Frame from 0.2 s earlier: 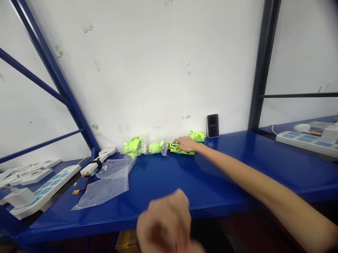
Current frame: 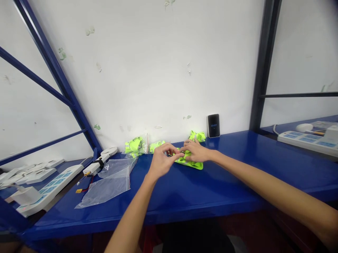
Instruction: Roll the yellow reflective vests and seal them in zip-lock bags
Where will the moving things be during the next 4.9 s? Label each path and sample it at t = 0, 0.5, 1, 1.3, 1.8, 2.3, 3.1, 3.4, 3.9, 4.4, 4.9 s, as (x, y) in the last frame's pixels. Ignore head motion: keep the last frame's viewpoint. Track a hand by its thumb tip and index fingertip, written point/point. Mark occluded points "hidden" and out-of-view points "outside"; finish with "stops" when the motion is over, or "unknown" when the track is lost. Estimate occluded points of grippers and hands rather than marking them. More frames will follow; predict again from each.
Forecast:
yellow reflective vest: (189, 160) (183, 159) (195, 169) (188, 177) (173, 178) (185, 188) (190, 194) (192, 195) (184, 194) stops
left hand: (184, 155)/(178, 158) (168, 153)/(168, 146) (175, 156)/(174, 150) (171, 151)/(171, 162) unknown
right hand: (186, 157)/(178, 153) (184, 147)/(176, 144) (185, 147)/(184, 150) (181, 144)/(178, 158) (183, 165)/(174, 153) (187, 141)/(186, 137) (185, 141)/(182, 148) (185, 140)/(181, 147) (182, 150)/(180, 145) (180, 155)/(179, 145) (185, 154)/(180, 150)

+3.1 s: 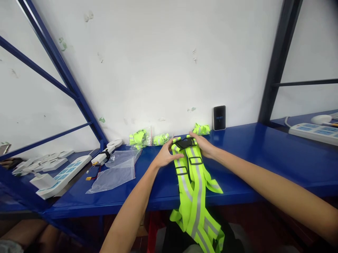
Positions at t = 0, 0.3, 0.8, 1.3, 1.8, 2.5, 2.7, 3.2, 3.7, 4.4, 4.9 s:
yellow reflective vest: (193, 184) (195, 185) (187, 184) (186, 184) (187, 184) (188, 184) (188, 184) (187, 183) stops
left hand: (184, 155)/(182, 139) (181, 150)/(180, 141) (173, 144)/(171, 140) (179, 148)/(179, 142) (182, 147)/(180, 142) (178, 144)/(176, 138) (179, 144)/(173, 135) (171, 139)/(179, 136) (177, 142)/(176, 139) (178, 146)/(176, 137) (179, 146)/(174, 137)
right hand: (189, 133)/(186, 140) (189, 132)/(184, 139) (185, 142)/(183, 137) (184, 147)/(183, 137) (189, 146)/(183, 142) (185, 144)/(182, 131) (184, 143)/(185, 130) (182, 143)/(180, 139) (184, 142)/(182, 135) (186, 145)/(181, 136) (184, 146)/(181, 139)

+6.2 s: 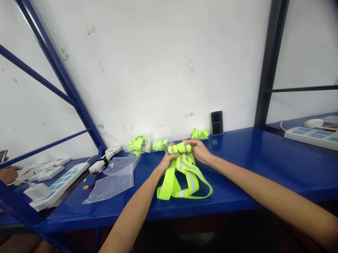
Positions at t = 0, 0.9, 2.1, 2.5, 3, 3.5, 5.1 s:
yellow reflective vest: (181, 167) (180, 160) (181, 154) (179, 151) (176, 150) (183, 149) (183, 158)
right hand: (186, 149)/(185, 146) (182, 160)/(176, 151) (186, 158)/(179, 141) (184, 154)/(180, 135) (182, 160)/(177, 142) (184, 141)/(185, 142) (178, 151)/(182, 151)

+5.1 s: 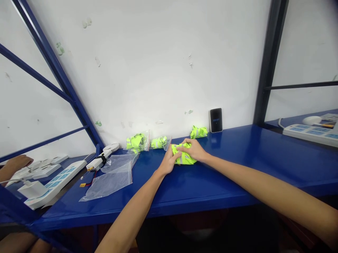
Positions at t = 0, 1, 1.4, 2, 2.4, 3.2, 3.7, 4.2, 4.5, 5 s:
yellow reflective vest: (183, 155) (182, 155) (181, 157) (176, 149) (183, 145) (181, 147) (174, 149) (153, 160) (162, 162) (161, 163)
clear zip-lock bag: (109, 184) (109, 184) (112, 180) (150, 153) (155, 146) (156, 153) (155, 153) (154, 161) (164, 161) (164, 163)
right hand: (178, 148)/(182, 148) (179, 146)/(179, 147) (178, 149)/(177, 148) (173, 141)/(173, 141) (181, 137)/(185, 137) (183, 136)/(181, 136) (175, 148)/(174, 145) (171, 154)/(167, 160) (171, 152)/(170, 156) (172, 155)/(178, 154)

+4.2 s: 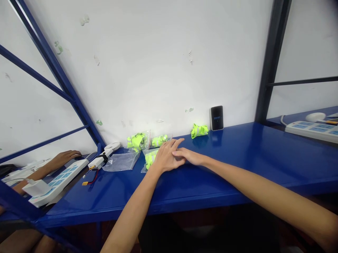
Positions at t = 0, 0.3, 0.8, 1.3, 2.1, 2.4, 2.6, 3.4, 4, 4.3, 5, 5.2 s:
yellow reflective vest: (153, 159) (163, 160) (162, 162) (160, 159) (161, 158) (161, 157) (161, 157) (162, 158) (162, 154) (160, 153) (163, 153) (161, 152)
clear zip-lock bag: (154, 160) (164, 159) (164, 161) (163, 157) (164, 156) (164, 156) (164, 156) (165, 157) (164, 153) (162, 151) (163, 151) (160, 151)
left hand: (181, 156)/(184, 141) (171, 138)/(174, 139) (173, 145)/(172, 151) (170, 139)/(171, 143) (172, 139)/(173, 141) (173, 139)/(173, 141) (172, 140)/(172, 142) (175, 142)/(174, 144) (169, 137)/(170, 141) (165, 136)/(167, 139) (161, 131)/(164, 135) (159, 130)/(162, 134)
right hand: (171, 152)/(168, 158) (172, 150)/(171, 155) (173, 154)/(178, 153) (174, 151)/(174, 154) (175, 148)/(175, 151) (175, 148)/(175, 151) (175, 148)/(175, 152) (175, 146)/(175, 148) (175, 147)/(176, 150) (175, 151)/(176, 153) (174, 144)/(172, 146) (165, 149)/(170, 151)

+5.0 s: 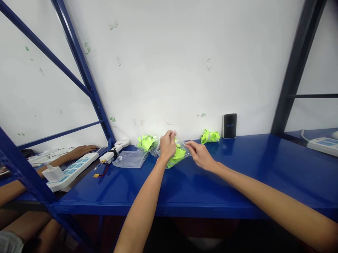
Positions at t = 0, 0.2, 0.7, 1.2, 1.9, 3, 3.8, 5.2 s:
yellow reflective vest: (174, 154) (172, 153) (159, 128) (165, 133) stops
yellow reflective vest: (210, 136) (210, 136) (210, 136) (208, 136) (191, 159) (200, 186) (199, 192) (210, 194)
clear zip-lock bag: (174, 153) (171, 151) (160, 129) (166, 133) stops
clear zip-lock bag: (130, 159) (130, 159) (128, 157) (145, 163) stops
left hand: (174, 132)/(176, 137) (172, 131)/(174, 135) (139, 148)/(140, 150) (162, 164)/(162, 165) (183, 148)/(187, 149) (182, 142)/(187, 144) (184, 144)/(184, 145) (193, 149)/(190, 142)
right hand: (186, 147)/(184, 149) (177, 150)/(182, 153) (171, 122)/(172, 129) (211, 130)/(207, 132) (200, 158)/(190, 148) (196, 153)/(189, 139) unknown

